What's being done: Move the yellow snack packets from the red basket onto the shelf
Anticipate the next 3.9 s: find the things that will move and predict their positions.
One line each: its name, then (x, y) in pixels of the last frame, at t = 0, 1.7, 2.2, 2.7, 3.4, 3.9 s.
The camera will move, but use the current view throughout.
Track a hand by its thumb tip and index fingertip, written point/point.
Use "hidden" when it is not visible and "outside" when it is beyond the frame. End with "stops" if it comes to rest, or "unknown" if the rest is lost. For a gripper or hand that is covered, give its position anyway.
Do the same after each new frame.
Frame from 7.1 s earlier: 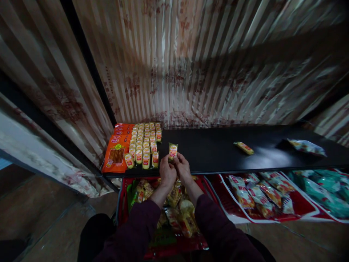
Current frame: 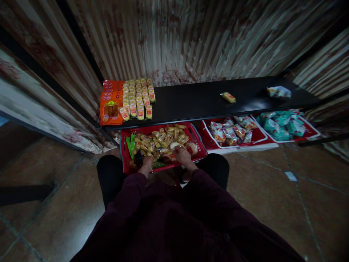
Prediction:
left hand: (154, 156)/(154, 158) (152, 152)/(149, 149) (153, 155)/(147, 148) (153, 152)/(149, 148) (155, 153)/(153, 151) (152, 152)/(150, 150)
right hand: (174, 152)/(175, 149) (157, 153)/(161, 153) unknown

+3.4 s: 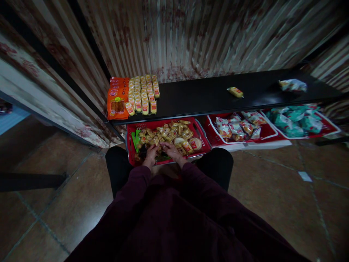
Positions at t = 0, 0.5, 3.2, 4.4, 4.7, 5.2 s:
yellow snack packet with red label: (157, 143) (158, 144) (162, 143) (167, 118) (169, 117) (169, 104)
left hand: (159, 147)/(158, 145) (156, 145)/(155, 144) (164, 147)/(161, 143) (166, 127)/(165, 120) (167, 125)/(167, 117) (166, 113)/(167, 107)
right hand: (162, 146)/(159, 145) (162, 147)/(159, 145) (164, 146)/(163, 142) (170, 123)/(170, 117) (171, 122)/(170, 116) (170, 110)/(170, 105)

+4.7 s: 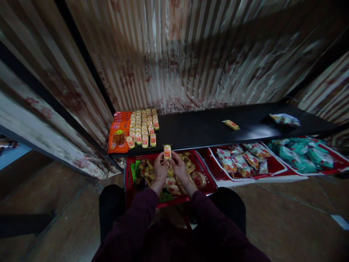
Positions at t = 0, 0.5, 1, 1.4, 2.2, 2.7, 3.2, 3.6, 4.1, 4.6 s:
yellow snack packet with red label: (167, 152) (167, 139) (163, 131) (161, 127) (157, 127) stops
left hand: (166, 161)/(165, 152) (164, 148)/(165, 142) (164, 139)/(164, 133) (164, 134)/(162, 130) unknown
right hand: (169, 158)/(169, 151) (168, 145)/(168, 139) (164, 136)/(165, 131) (163, 132)/(163, 127) (162, 132)/(160, 129) (162, 130)/(159, 125) stops

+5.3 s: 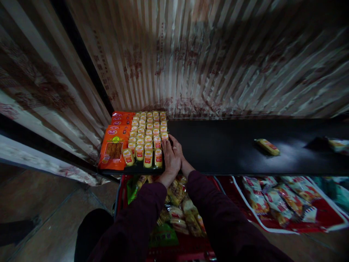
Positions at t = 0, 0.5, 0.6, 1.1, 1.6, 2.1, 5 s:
left hand: (174, 148)/(169, 139) (179, 158)/(176, 149) (181, 171)/(179, 160) (166, 220)/(170, 217) unknown
right hand: (170, 142)/(167, 136) (173, 152)/(170, 145) (175, 164)/(170, 156) (167, 220)/(161, 212) (183, 217)/(180, 210) (172, 219)/(168, 204) (169, 202)/(166, 194)

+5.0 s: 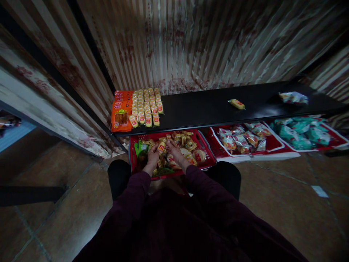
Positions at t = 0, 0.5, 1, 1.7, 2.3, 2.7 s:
yellow snack packet with red label: (161, 147) (160, 158) (158, 158) (158, 155) (157, 154) (156, 157)
left hand: (160, 150)/(159, 144) (156, 159)/(153, 153) (156, 159)/(155, 155) (156, 158)/(155, 154) (159, 160)/(157, 155) (159, 161)/(157, 157)

